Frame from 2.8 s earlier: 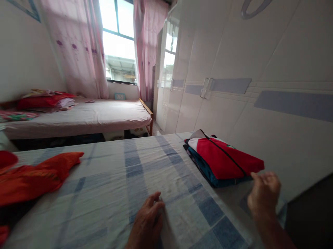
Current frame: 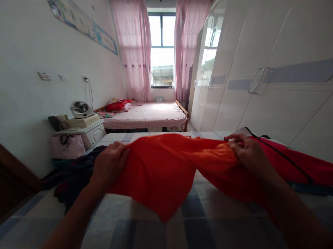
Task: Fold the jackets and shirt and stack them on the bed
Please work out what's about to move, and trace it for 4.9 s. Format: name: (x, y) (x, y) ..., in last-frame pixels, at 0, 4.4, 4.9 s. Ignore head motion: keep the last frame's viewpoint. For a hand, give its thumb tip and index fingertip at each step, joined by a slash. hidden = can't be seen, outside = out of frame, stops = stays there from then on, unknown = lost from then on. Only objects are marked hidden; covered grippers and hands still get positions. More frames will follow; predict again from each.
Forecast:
orange hooded jacket: (174, 168) (161, 124) (178, 160)
left hand: (128, 150)/(129, 145) (122, 101)/(123, 101) (128, 174)/(131, 172)
right hand: (229, 146)/(226, 143) (199, 91)/(197, 92) (223, 166)/(221, 168)

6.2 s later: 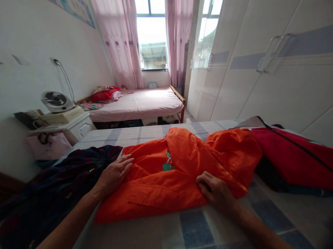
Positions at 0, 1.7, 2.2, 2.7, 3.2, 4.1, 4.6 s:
orange hooded jacket: (177, 174) (185, 170) (175, 175) stops
left hand: (132, 166)/(135, 161) (173, 124)/(174, 126) (142, 162)/(143, 160) (148, 176)/(142, 165) (151, 190)/(155, 176) (144, 198)/(149, 183) (133, 151)/(137, 143)
right hand: (200, 183)/(197, 186) (201, 182)/(198, 185) (202, 183)/(197, 184) (207, 195)/(198, 191) (208, 199)/(198, 193) (193, 195)/(187, 177) (186, 128)/(185, 131)

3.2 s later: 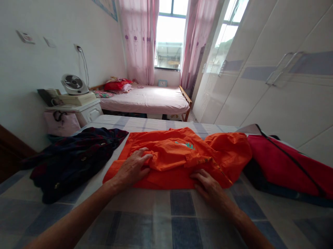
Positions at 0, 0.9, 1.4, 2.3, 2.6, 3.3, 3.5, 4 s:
left hand: (150, 167)/(155, 158) (144, 173)/(149, 164) (138, 137)/(143, 131) (130, 155)/(136, 158) (142, 151)/(148, 145) (144, 146)/(151, 143) (163, 153)/(165, 128) (163, 151)/(183, 144)
right hand: (197, 184)/(189, 179) (184, 179)/(182, 165) (188, 125)/(187, 128) (206, 152)/(205, 152) (198, 134)/(199, 140) (201, 151)/(200, 149) (191, 162)/(189, 164) (206, 151)/(191, 141)

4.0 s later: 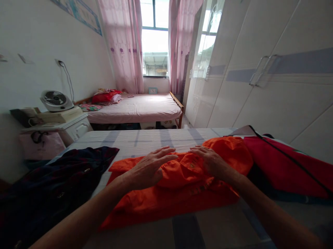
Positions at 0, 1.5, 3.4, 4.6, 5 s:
orange hooded jacket: (177, 183) (171, 184) (171, 184) (166, 191) (162, 182)
left hand: (159, 171)/(180, 160) (137, 187)/(137, 170) (180, 190)/(182, 177) unknown
right hand: (205, 162)/(188, 153) (168, 166)/(167, 156) (207, 172)/(202, 178) (176, 154)/(175, 144) (182, 158)/(179, 163)

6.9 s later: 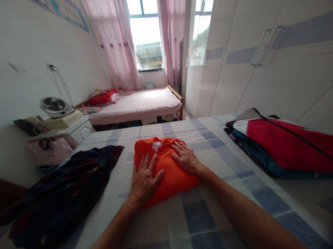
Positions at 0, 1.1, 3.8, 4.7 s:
orange hooded jacket: (165, 169) (159, 177) outside outside
dark plaid shirt: (65, 195) (65, 195) (65, 195) outside
left hand: (162, 169)/(155, 154) (142, 160)/(132, 155) (160, 174)/(169, 170) (111, 171)/(105, 155)
right hand: (171, 154)/(172, 145) (179, 151)/(178, 154) unknown

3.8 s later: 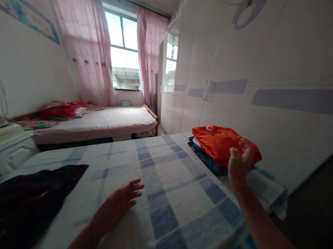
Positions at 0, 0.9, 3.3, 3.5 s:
dark plaid shirt: (34, 201) outside (104, 232) (115, 192)
left hand: (131, 184)/(140, 180) (72, 190)/(66, 173) (44, 168)/(54, 163) unknown

